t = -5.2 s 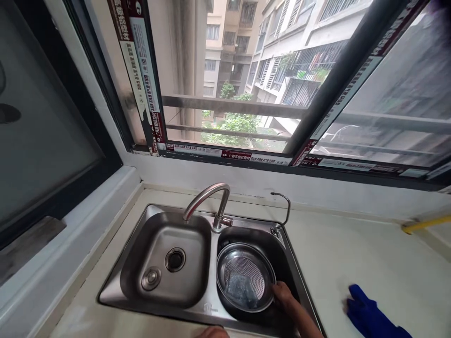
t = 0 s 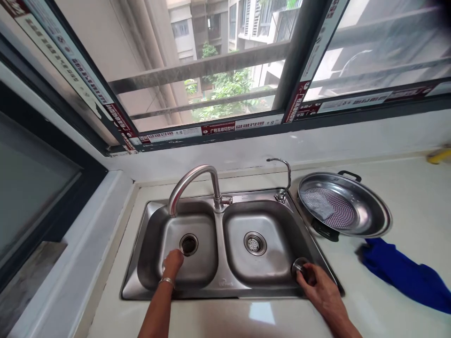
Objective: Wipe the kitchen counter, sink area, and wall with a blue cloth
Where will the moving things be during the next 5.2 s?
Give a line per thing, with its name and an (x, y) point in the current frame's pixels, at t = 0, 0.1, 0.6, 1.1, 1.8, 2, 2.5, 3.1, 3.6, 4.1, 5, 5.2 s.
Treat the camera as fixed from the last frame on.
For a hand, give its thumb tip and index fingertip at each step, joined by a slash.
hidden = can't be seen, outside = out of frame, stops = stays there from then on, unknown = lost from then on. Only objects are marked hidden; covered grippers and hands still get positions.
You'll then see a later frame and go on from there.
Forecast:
small dark flat drain cover: (188, 245) (188, 245) (188, 245) (190, 243) (180, 234) (186, 230) (250, 240) (258, 237) (226, 242) (185, 239) (182, 238) (185, 240)
left hand: (185, 253)/(181, 256) (185, 251)/(181, 253) (185, 249)/(183, 250) (187, 245)/(184, 247) (176, 235)/(175, 237) (182, 230)/(180, 233) (244, 238)/(244, 239) (255, 238)/(255, 239) (220, 237)/(217, 242) (180, 240)/(179, 244) stops

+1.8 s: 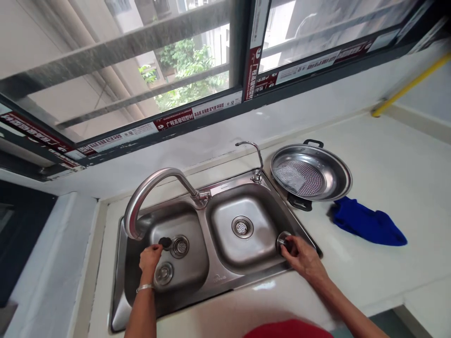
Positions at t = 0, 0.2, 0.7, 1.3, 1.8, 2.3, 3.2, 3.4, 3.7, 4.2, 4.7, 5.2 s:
small dark flat drain cover: (166, 243) (170, 239) (236, 231) (244, 223) (212, 240) (173, 247) (169, 246) (174, 246) (178, 244) (180, 246) stops
left hand: (161, 246)/(161, 248) (165, 241)/(164, 245) (229, 231)/(230, 232) (241, 225)/(241, 227) (204, 240)/(203, 243) (166, 251)/(167, 254) (166, 251)/(167, 253) (170, 249)/(171, 251) (173, 246)/(173, 248) (179, 250)/(176, 254) (178, 251)/(176, 254) (181, 242)/(182, 247)

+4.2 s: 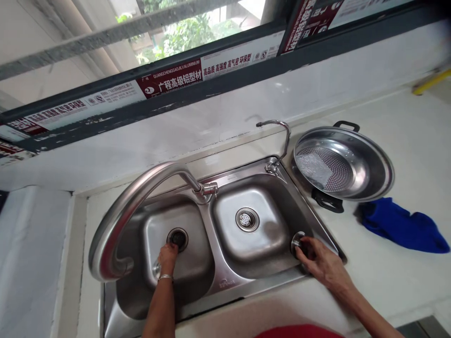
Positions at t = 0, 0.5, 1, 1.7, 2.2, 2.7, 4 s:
left hand: (177, 244)/(173, 248) (175, 245)/(173, 248) (179, 241)/(180, 245) (213, 193)/(216, 190) (215, 197)/(217, 190) (214, 198)/(214, 189) (215, 200)/(213, 190)

